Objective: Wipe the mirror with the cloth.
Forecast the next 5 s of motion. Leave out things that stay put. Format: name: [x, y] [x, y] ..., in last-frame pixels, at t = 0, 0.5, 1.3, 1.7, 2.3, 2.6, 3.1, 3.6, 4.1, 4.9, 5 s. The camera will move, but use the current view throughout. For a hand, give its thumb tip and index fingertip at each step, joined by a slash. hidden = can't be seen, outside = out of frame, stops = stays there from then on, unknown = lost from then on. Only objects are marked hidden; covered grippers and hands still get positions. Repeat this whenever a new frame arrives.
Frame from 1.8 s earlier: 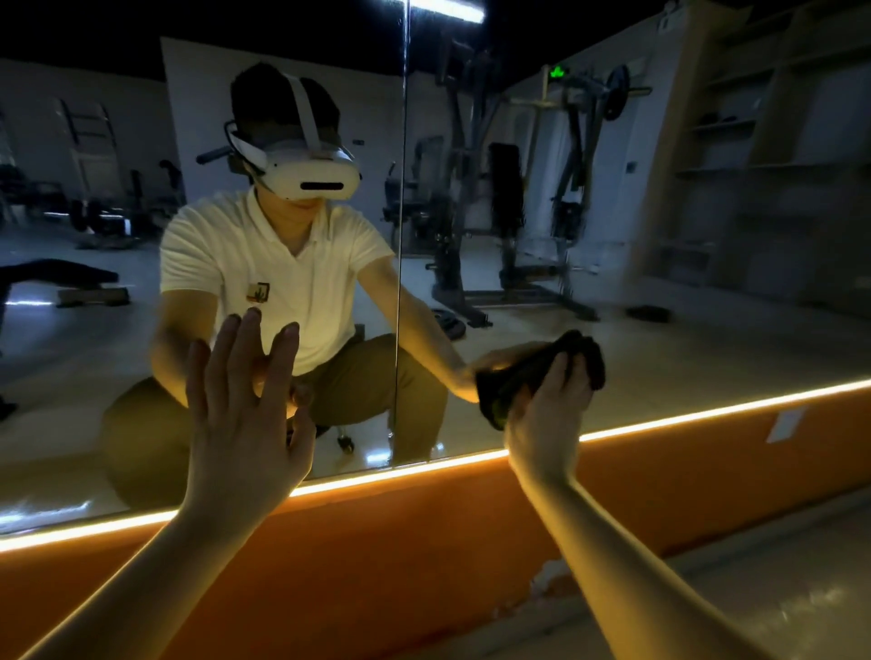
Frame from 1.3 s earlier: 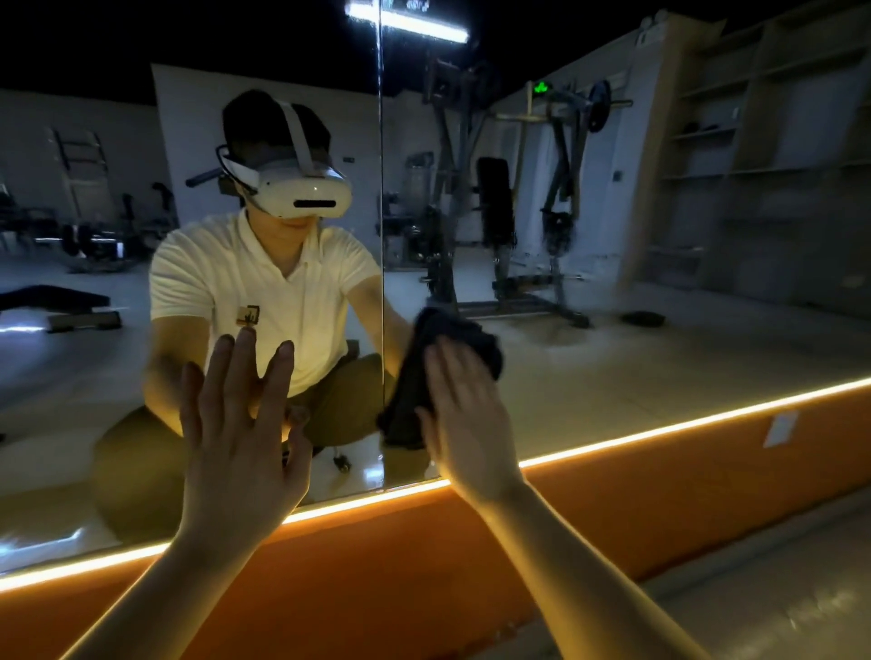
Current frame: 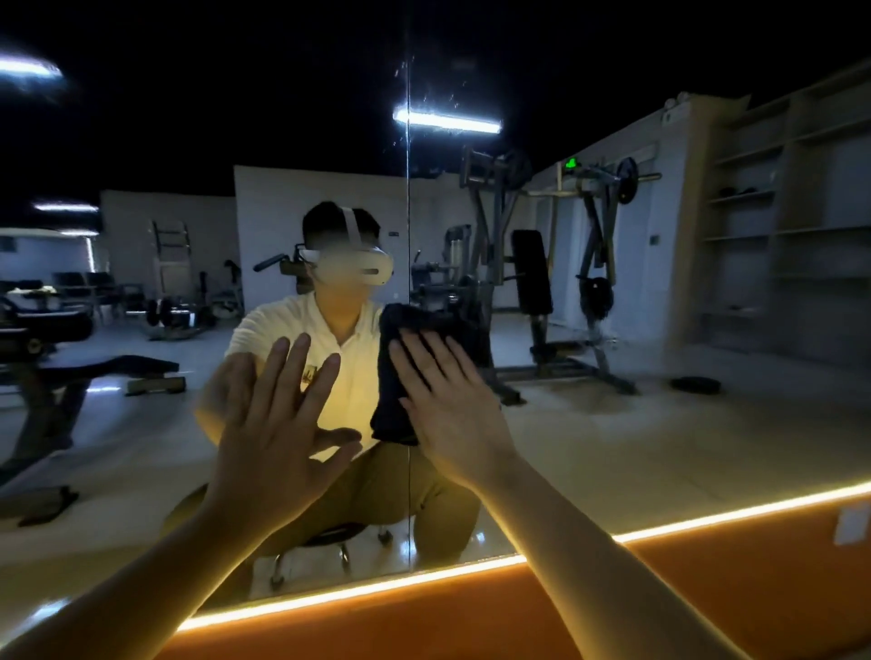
dark cleaning cloth: [425, 367] [529, 283] [593, 247] [395, 200] [607, 90] [442, 70] [617, 73] [445, 40] [565, 4] outside outside
left hand: [357, 435]/[324, 357] [363, 315]/[325, 233] [362, 316]/[325, 238] [353, 311]/[321, 239] [409, 170]/[344, 72] [418, 182]/[344, 75] [413, 184]/[343, 73] [410, 186]/[339, 85] [429, 145]/[352, 43] [460, 117]/[395, 19] [489, 110]/[449, 11]
right hand: [403, 398]/[401, 341] [503, 296]/[538, 254] [569, 255]/[603, 222] [370, 234]/[374, 169] [582, 96]/[617, 60] [414, 93]/[429, 22] [591, 88]/[621, 45] [408, 66]/outside outside [632, 4]/outside outside

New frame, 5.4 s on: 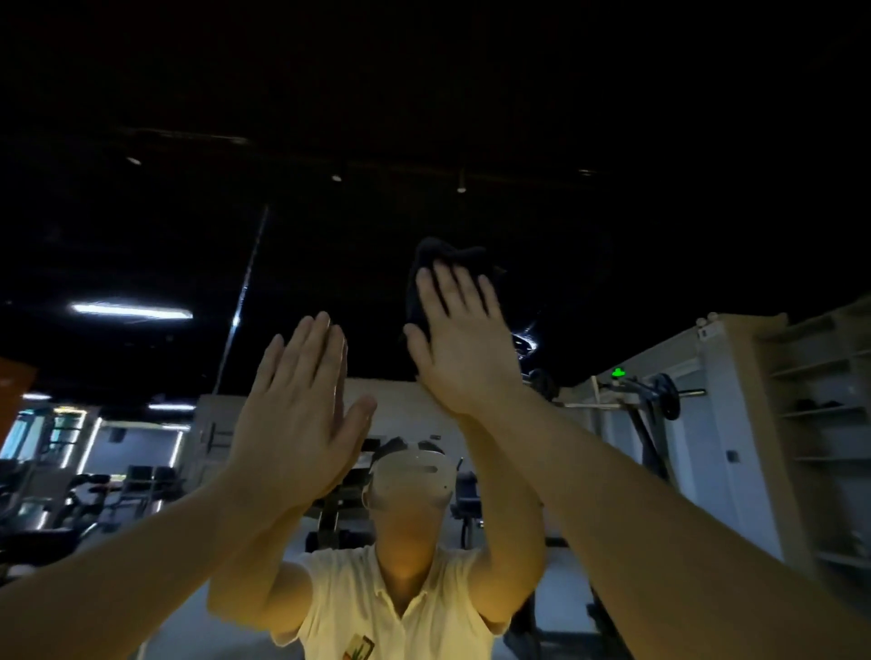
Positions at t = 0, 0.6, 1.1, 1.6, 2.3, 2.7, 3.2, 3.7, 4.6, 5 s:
dark cleaning cloth: [453, 299] [525, 336] [506, 394] [550, 418] [574, 498] [555, 526] outside outside outside outside
left hand: [366, 391]/[332, 328] [360, 404]/[321, 337] [354, 503]/[309, 419] [346, 526]/[297, 442] [335, 659]/[269, 562] outside/[248, 583] outside outside outside outside
right hand: [414, 320]/[430, 271] [487, 348]/[521, 301] [467, 430]/[481, 368] [506, 434]/[543, 383] [539, 528]/[556, 458] [505, 543]/[547, 482] outside/[367, 637] outside/[630, 611] outside outside

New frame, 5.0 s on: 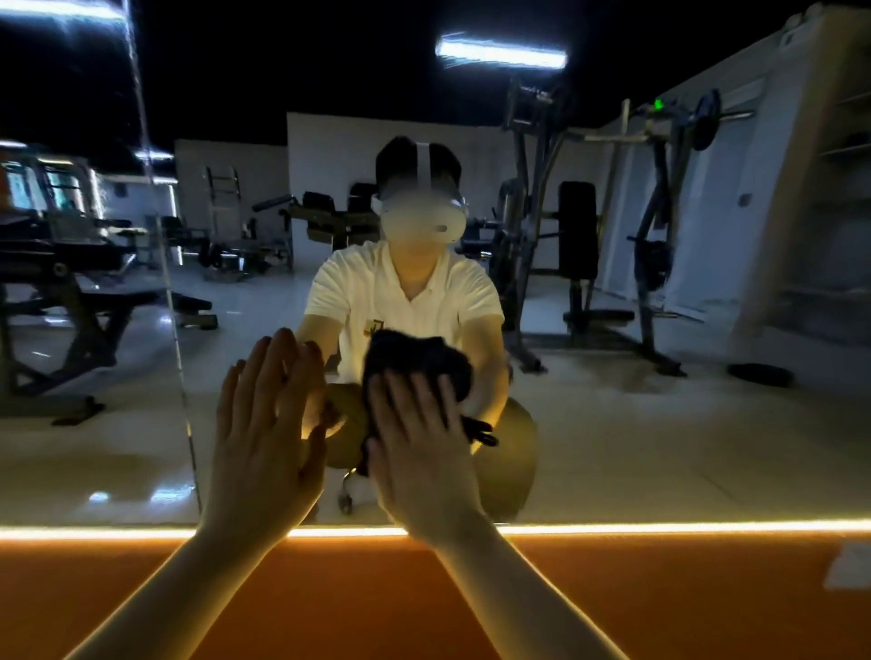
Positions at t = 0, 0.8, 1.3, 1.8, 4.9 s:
dark cleaning cloth: [416, 388] [467, 424] [535, 472] [412, 472] [599, 543]
left hand: [322, 418]/[299, 351] [336, 431]/[304, 358] [341, 439]/[316, 374] [313, 449]/[262, 372] unknown
right hand: [375, 432]/[378, 376] [441, 468]/[443, 412] [533, 516]/[517, 461] [394, 516]/[392, 464] [600, 517]/[589, 503]

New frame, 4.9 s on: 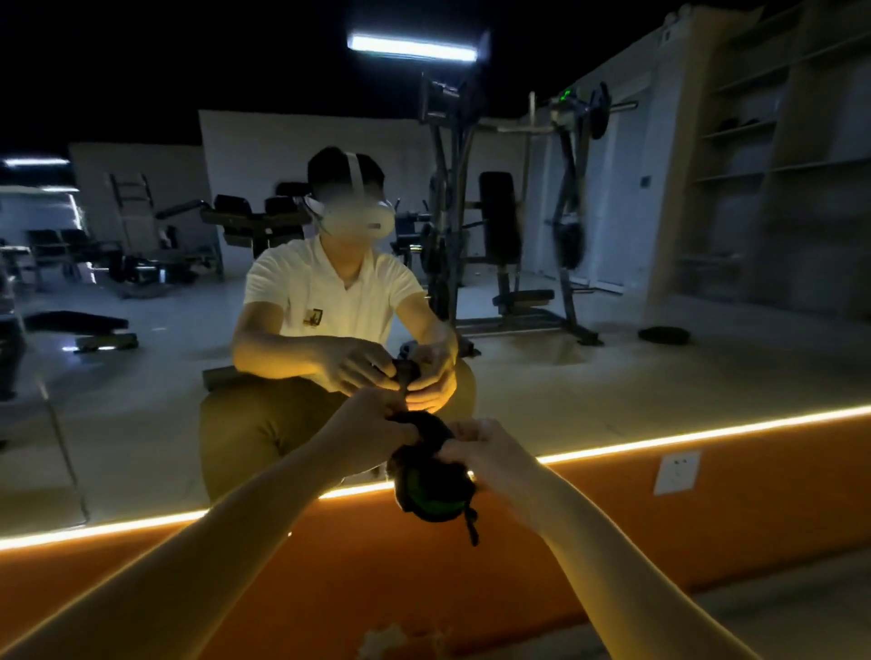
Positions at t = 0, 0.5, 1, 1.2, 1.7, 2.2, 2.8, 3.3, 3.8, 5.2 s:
dark cleaning cloth: [433, 474] [450, 462] [537, 431] [528, 419] [448, 422] [561, 341] [603, 319] [493, 306] [456, 263] [572, 96]
right hand: [432, 453]/[428, 445] [482, 467]/[469, 460] [575, 415]/[585, 424] [541, 405]/[550, 410] [438, 457]/[429, 437] [538, 362]/[569, 322] [590, 328]/[627, 298] [482, 325]/[494, 275] [435, 283]/[444, 228] [543, 95]/[581, 39]

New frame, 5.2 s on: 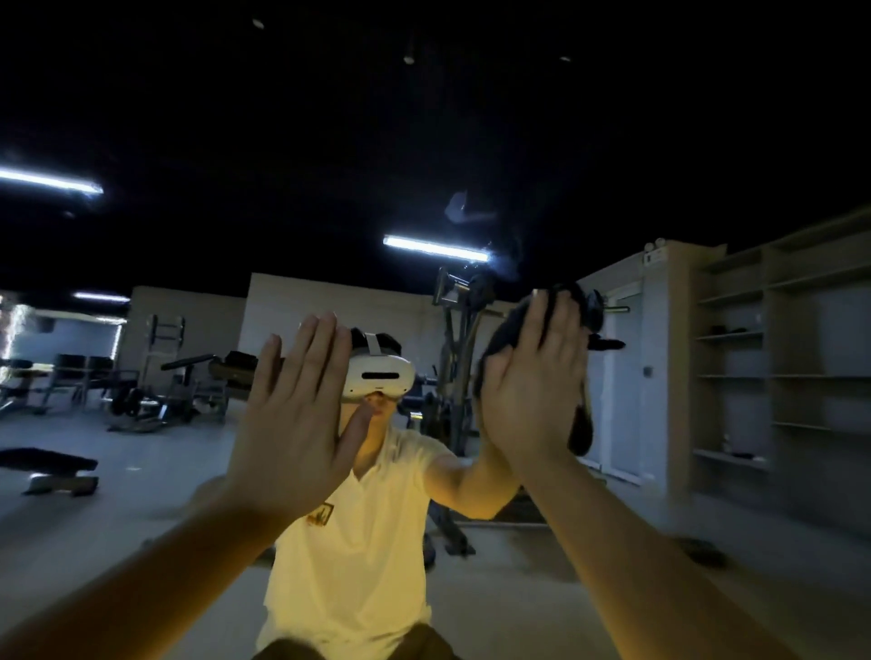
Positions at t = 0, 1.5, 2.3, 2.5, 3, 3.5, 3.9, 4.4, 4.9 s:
dark cleaning cloth: [542, 347] [556, 270] [640, 283] [695, 298] [534, 304] [733, 352] [534, 389] [744, 424] [554, 516]
left hand: [368, 396]/[336, 327] [401, 364]/[357, 294] [506, 356]/[459, 283] [512, 358]/[458, 286] [499, 388]/[458, 317] [557, 407]/[499, 331] [506, 464]/[468, 400] [556, 505]/[492, 421] [508, 568]/[483, 492]
right hand: [511, 344]/[548, 299] [538, 256]/[578, 217] [619, 275]/[639, 226] [685, 295]/[717, 257] [510, 326]/[519, 263] [717, 351]/[747, 318] [507, 425]/[513, 356] [727, 433]/[756, 391] [526, 543]/[525, 475]

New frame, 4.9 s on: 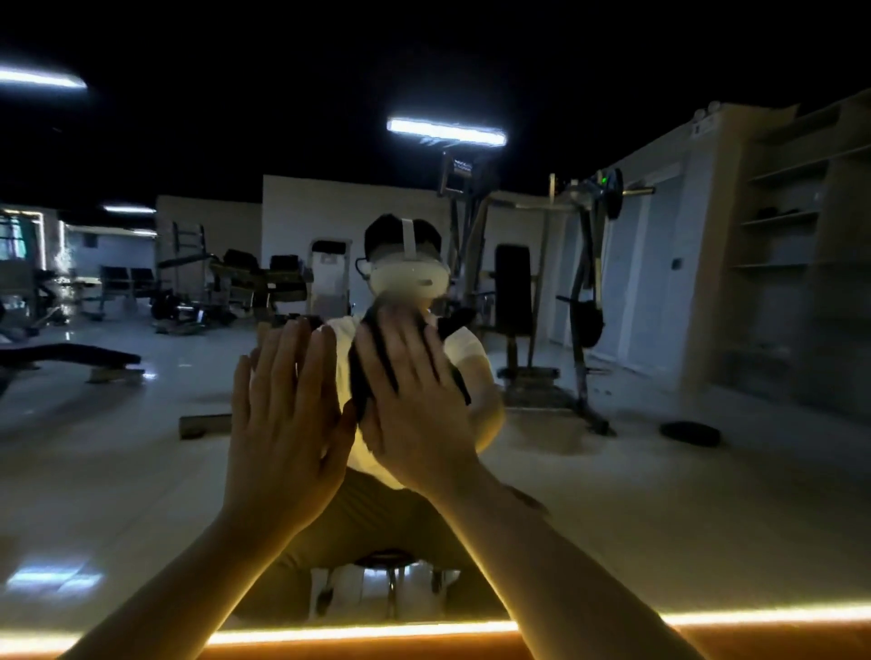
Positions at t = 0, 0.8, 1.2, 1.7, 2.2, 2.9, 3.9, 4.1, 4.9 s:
dark cleaning cloth: [399, 361] [459, 424] [599, 472] [384, 546] [465, 525] [492, 562] [651, 590] [641, 551] [616, 485]
left hand: [351, 408]/[313, 335] [375, 477]/[329, 411] [375, 502]/[328, 437] [341, 522]/[327, 462] [329, 528]/[322, 464] [360, 530]/[341, 461] [476, 568]/[477, 496] [470, 573]/[469, 497] [468, 564]/[441, 485]
right hand: [362, 384]/[371, 321] [424, 448]/[442, 390] [579, 475]/[620, 439] [370, 578]/[357, 527] [431, 558]/[466, 494] [473, 611]/[484, 530] [611, 600]/[679, 548] [612, 541]/[677, 522] [586, 493]/[642, 454]

